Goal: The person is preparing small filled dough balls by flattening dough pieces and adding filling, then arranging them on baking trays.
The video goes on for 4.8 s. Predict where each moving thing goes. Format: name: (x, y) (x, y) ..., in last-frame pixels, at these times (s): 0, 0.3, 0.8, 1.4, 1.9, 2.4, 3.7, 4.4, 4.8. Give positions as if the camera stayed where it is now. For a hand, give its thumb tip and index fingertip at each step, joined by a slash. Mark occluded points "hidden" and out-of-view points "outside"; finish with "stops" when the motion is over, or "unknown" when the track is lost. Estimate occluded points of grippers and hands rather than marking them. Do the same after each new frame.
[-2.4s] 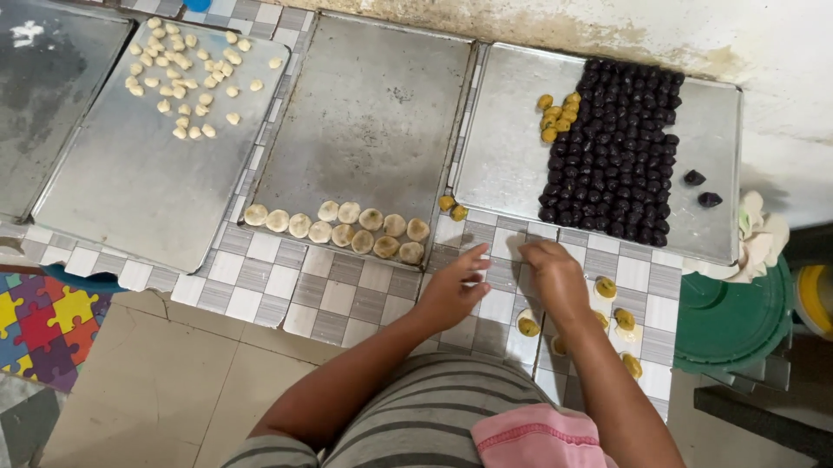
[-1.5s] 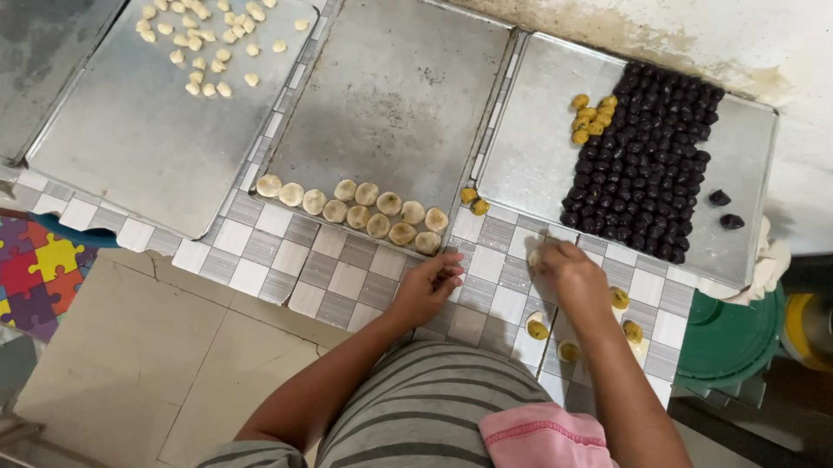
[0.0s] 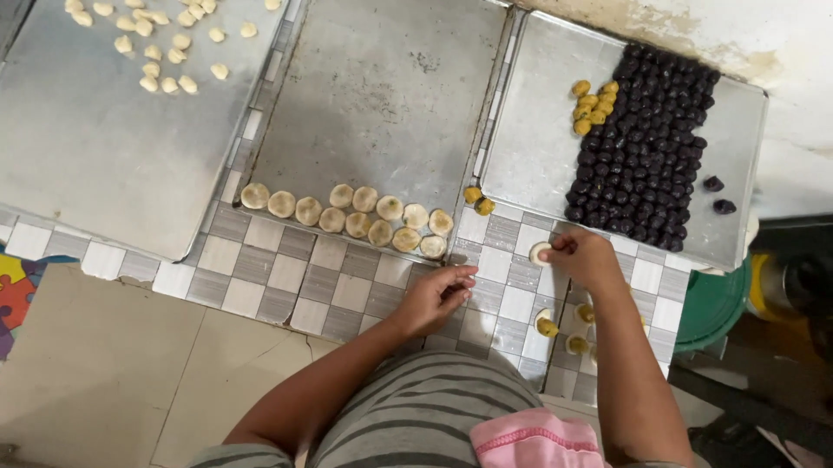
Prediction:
filled dough piece: (540, 254) (542, 254) (509, 266) (439, 189) (445, 196) stops
dough piece with yellow filling: (622, 290) (622, 290) (622, 290) (622, 290) (622, 290) (622, 290) (622, 292) (702, 340) (669, 349)
left hand: (466, 290)/(476, 266) (467, 294)/(478, 273) (482, 283)/(491, 236) (434, 193)/(438, 172) (443, 198)/(446, 195) (444, 198)/(448, 189) (486, 288)/(488, 254) (696, 347)/(697, 328) (658, 369)/(674, 330)
right hand: (542, 257)/(553, 249) (545, 257)/(556, 247) (509, 283)/(509, 259) (510, 293)/(515, 264) (509, 321)/(514, 296) (503, 328)/(508, 303) (620, 302)/(624, 290) (684, 346)/(712, 308) (662, 353)/(672, 336)

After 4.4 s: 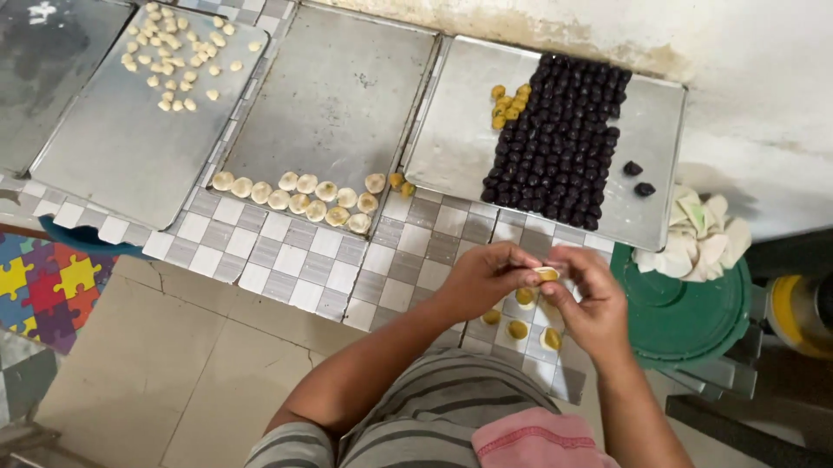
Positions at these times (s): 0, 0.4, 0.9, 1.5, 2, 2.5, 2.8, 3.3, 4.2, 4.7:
dough piece with yellow filling: (547, 274) (507, 277) (442, 259) (401, 252) (417, 234) (426, 232) (438, 236) (454, 241) (458, 241) (450, 235)
left hand: (536, 278)/(539, 262) (496, 295)/(509, 260) (432, 274)/(435, 252) (394, 261)/(404, 236) (383, 253)/(401, 195) (419, 233)/(436, 225) (421, 242)/(433, 228) (397, 261)/(410, 249) stops
right hand: (541, 287)/(560, 249) (506, 284)/(509, 266) (445, 272)/(461, 239) (399, 265)/(415, 233) (408, 239)/(415, 225) (415, 231)/(416, 201) (446, 237)/(449, 232) (452, 244)/(450, 230) (454, 239)/(457, 227) (443, 192)/(475, 168)

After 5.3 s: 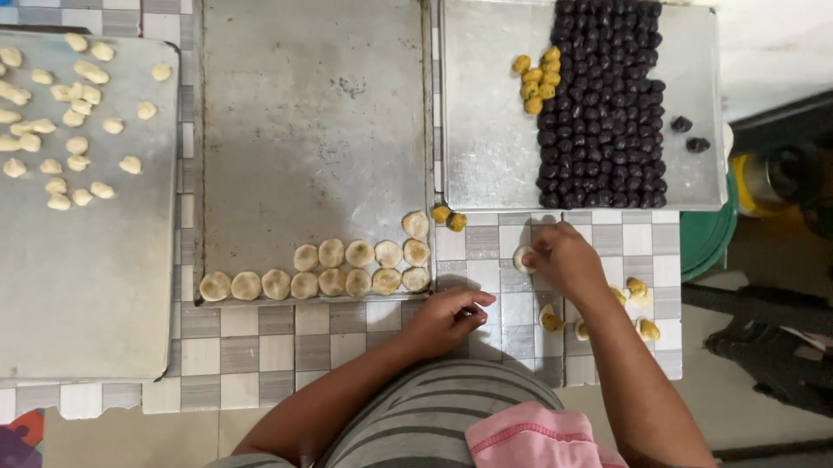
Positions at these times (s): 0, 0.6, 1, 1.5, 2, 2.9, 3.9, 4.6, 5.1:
dough piece with yellow filling: (525, 259) (523, 283) (419, 168) (388, 157) stops
dough piece with yellow filling: (648, 330) (648, 330) (648, 330) (648, 330) (648, 330) (648, 340) (778, 358) (776, 363) (754, 359)
left hand: (484, 316)/(493, 300) (519, 296)/(524, 268) (426, 206)/(423, 169) (476, 280)/(476, 241) (555, 325)/(565, 299) (670, 372)/(684, 344) (765, 369)/(768, 356) (767, 366)/(772, 341) (745, 374)/(746, 351)
right hand: (528, 265)/(536, 250) (532, 300)/(525, 281) outside unknown

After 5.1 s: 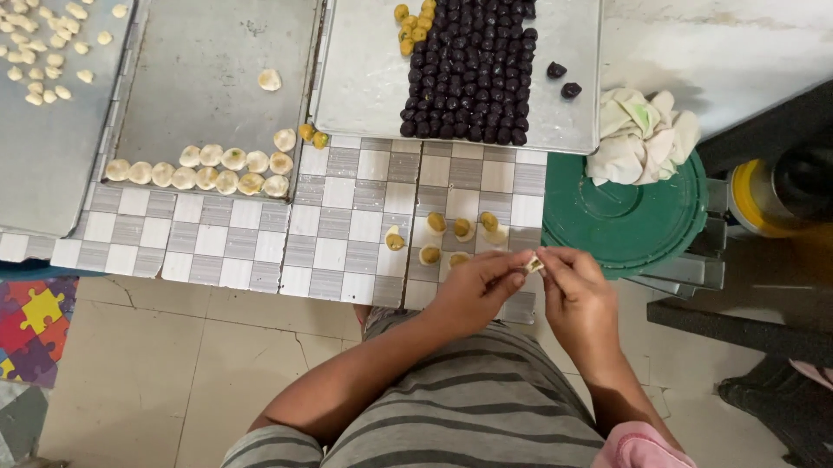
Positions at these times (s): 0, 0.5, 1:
dough piece with yellow filling: (534, 264) (497, 242) (511, 259)
left hand: (522, 277)/(528, 255) (478, 284)/(466, 237) (449, 286)/(432, 241)
right hand: (541, 268)/(537, 251) (515, 267)/(501, 246) (505, 272)/(515, 252)

